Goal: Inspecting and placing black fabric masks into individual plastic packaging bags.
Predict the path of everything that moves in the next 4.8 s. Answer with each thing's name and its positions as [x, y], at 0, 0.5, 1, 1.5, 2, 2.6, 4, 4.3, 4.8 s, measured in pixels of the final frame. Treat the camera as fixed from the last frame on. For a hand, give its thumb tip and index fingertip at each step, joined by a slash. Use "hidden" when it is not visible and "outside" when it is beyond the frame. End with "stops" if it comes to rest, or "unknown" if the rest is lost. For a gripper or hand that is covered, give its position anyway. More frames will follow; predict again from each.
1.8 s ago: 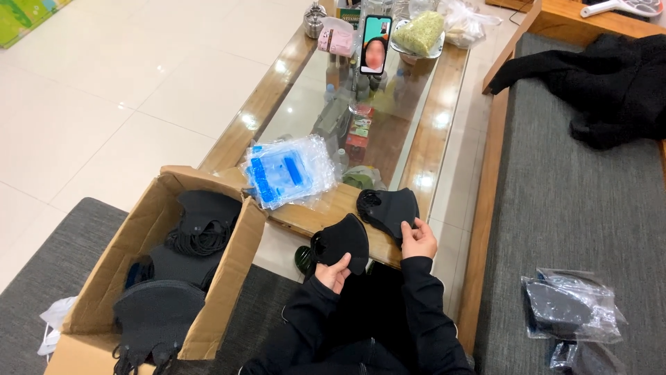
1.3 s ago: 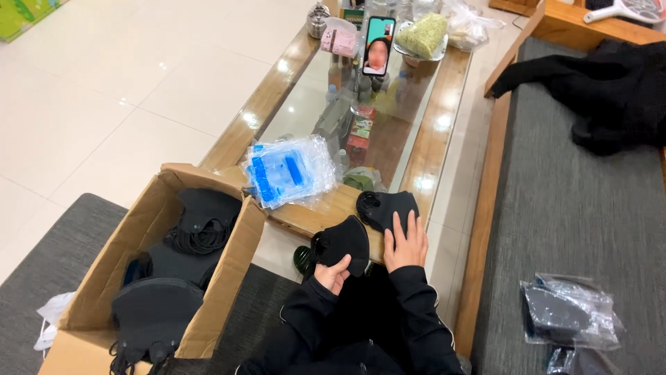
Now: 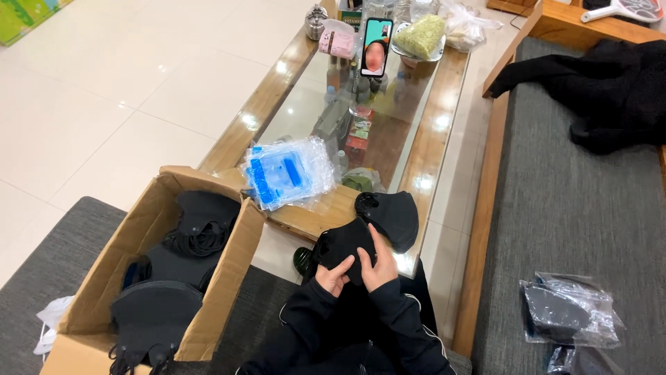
black fabric mask: hidden hidden [342, 248] [341, 248] [376, 210] [393, 213] stops
right hand: [361, 249]/[371, 224] [368, 239]/[369, 221] [360, 249]/[364, 239] [364, 252]/[364, 246] [387, 227]/[393, 224] [405, 227]/[416, 222] [367, 238]/[374, 218] [366, 240]/[366, 228] [358, 251]/[360, 244]

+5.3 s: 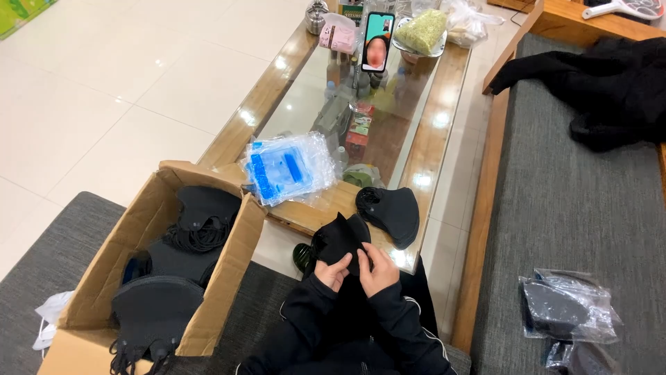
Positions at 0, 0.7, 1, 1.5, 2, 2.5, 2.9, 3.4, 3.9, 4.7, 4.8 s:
black fabric mask: [338, 241] [341, 244] [390, 204] [392, 210] stops
left hand: [354, 252]/[340, 237] [354, 253]/[337, 238] [347, 251]/[334, 238] [346, 252]/[335, 239] [348, 253]/[335, 239] [349, 253]/[333, 239] [354, 251]/[340, 236] [362, 257]/[348, 244] [364, 262]/[352, 253] [350, 247]/[333, 237] [353, 248]/[336, 237]
right hand: [359, 251]/[361, 244] [365, 237]/[362, 234] [399, 219]/[401, 217] [405, 224]/[414, 218] [403, 225]/[410, 214] [404, 224]/[412, 213] [359, 244]/[370, 224] [366, 240]/[375, 221] [371, 237]/[372, 228] [356, 254]/[359, 246] [358, 252]/[360, 246]

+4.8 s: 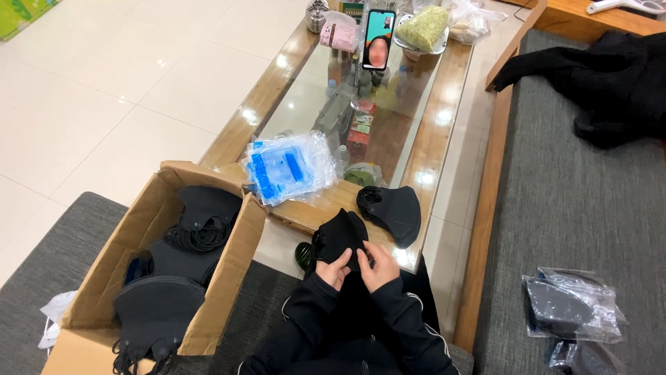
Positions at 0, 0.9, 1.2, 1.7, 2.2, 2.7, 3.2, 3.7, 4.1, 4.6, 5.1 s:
black fabric mask: [336, 237] [392, 204] [394, 207] [393, 207] [395, 209] [395, 209] [395, 209] [395, 209] [395, 209] [395, 209] hidden
black fabric mask: hidden hidden hidden hidden hidden hidden hidden [345, 246] [339, 242] [341, 249] [385, 206]
left hand: [355, 246]/[338, 235] [346, 247]/[339, 237] [346, 247]/[341, 237] [347, 249]/[340, 237] [349, 250]/[343, 238] [356, 251]/[346, 238] [364, 257]/[351, 241] [363, 255]/[351, 240] [357, 251]/[345, 239] [355, 255]/[345, 241] [350, 252]/[340, 241]
right hand: [359, 250]/[361, 243] [402, 219]/[405, 218] [405, 222]/[413, 217] [406, 225]/[415, 214] [407, 225]/[414, 214] [368, 243]/[373, 226] [370, 235]/[370, 220] [368, 242]/[373, 233] [360, 251]/[363, 245] [366, 245]/[361, 241] [394, 221]/[398, 220]

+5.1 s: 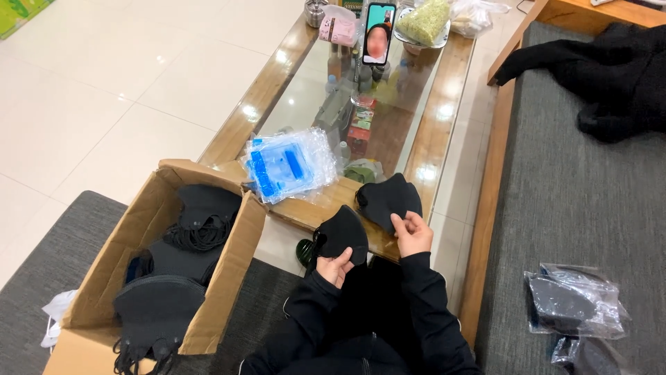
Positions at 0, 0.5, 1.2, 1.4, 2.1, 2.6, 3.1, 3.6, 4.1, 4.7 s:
black fabric mask: hidden hidden hidden hidden hidden hidden [342, 239] [340, 240] [386, 200] [390, 195]
left hand: [350, 247]/[341, 236] [351, 248]/[342, 236] [352, 247]/[344, 235] [355, 248]/[347, 236] [362, 248]/[352, 235] [366, 251]/[358, 246] [358, 246]/[348, 236] [360, 252]/[349, 240] [346, 247]/[337, 237] [347, 242]/[343, 231]
right hand: [394, 216]/[398, 215] [405, 214]/[417, 207] [405, 217]/[417, 204] [404, 217]/[418, 205] [365, 238]/[373, 222] [369, 233]/[368, 228] [364, 243]/[367, 238] [364, 246]/[365, 240] [397, 215]/[409, 208] [404, 208]/[414, 199]

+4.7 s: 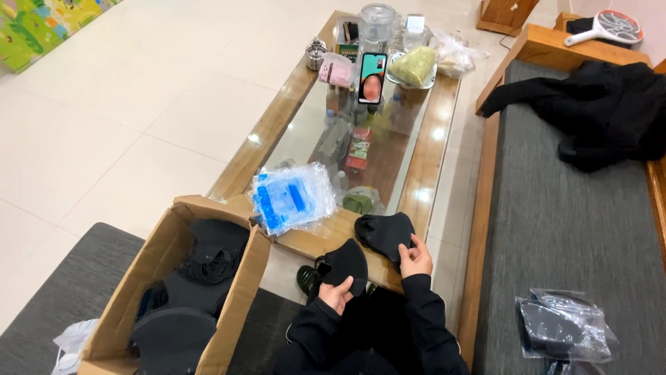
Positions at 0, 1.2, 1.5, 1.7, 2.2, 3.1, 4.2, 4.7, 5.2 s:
handful of black fabric masks: [343, 265] [348, 262] [350, 265] [359, 263] [364, 262] [354, 259] [346, 270] [346, 270] [351, 270]
black fabric mask: hidden hidden hidden hidden [364, 262] [344, 266] [399, 239] stops
left hand: [350, 277]/[346, 265] [355, 273]/[354, 267] [359, 277]/[356, 269] [365, 277]/[364, 272] [368, 279]/[369, 275] [360, 280]/[356, 272] [356, 282]/[346, 278] [356, 283]/[347, 277] [358, 284]/[353, 275]
right hand: [403, 244]/[412, 235] [404, 246]/[408, 236] [408, 245]/[411, 233] [400, 255]/[399, 246] [377, 277]/[378, 262] [372, 281]/[368, 272] [409, 258]/[411, 255] [411, 261]/[419, 255] [411, 262]/[415, 247]

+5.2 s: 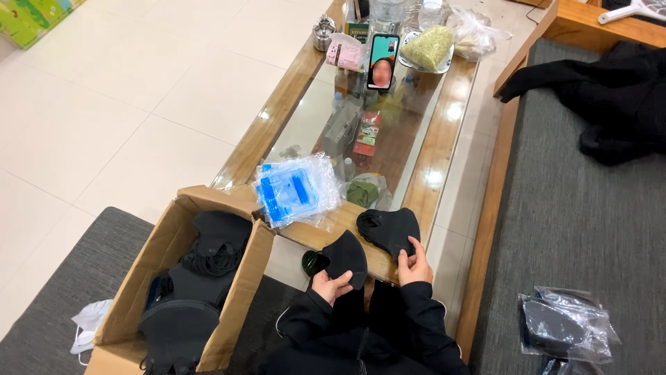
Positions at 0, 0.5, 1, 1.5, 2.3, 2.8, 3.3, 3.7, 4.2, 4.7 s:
handful of black fabric masks: [344, 257] [348, 257] [351, 255] [350, 258] [393, 229] hidden hidden hidden hidden hidden
left hand: [350, 272]/[347, 262] [355, 272]/[356, 271] [356, 271]/[355, 277] [360, 274]/[352, 276] [355, 282]/[352, 276] [353, 278]/[354, 273] [362, 243]/[355, 211] [374, 248]/[383, 220] [374, 248]/[384, 220] [375, 245]/[391, 221]
right hand: [403, 253]/[408, 238] [404, 251]/[408, 238] [385, 253]/[381, 248] [364, 266]/[364, 263] [406, 237]/[411, 237] [397, 240]/[426, 226] [383, 248]/[398, 231] [381, 251]/[389, 234] [383, 252]/[392, 232] [388, 255]/[393, 233]

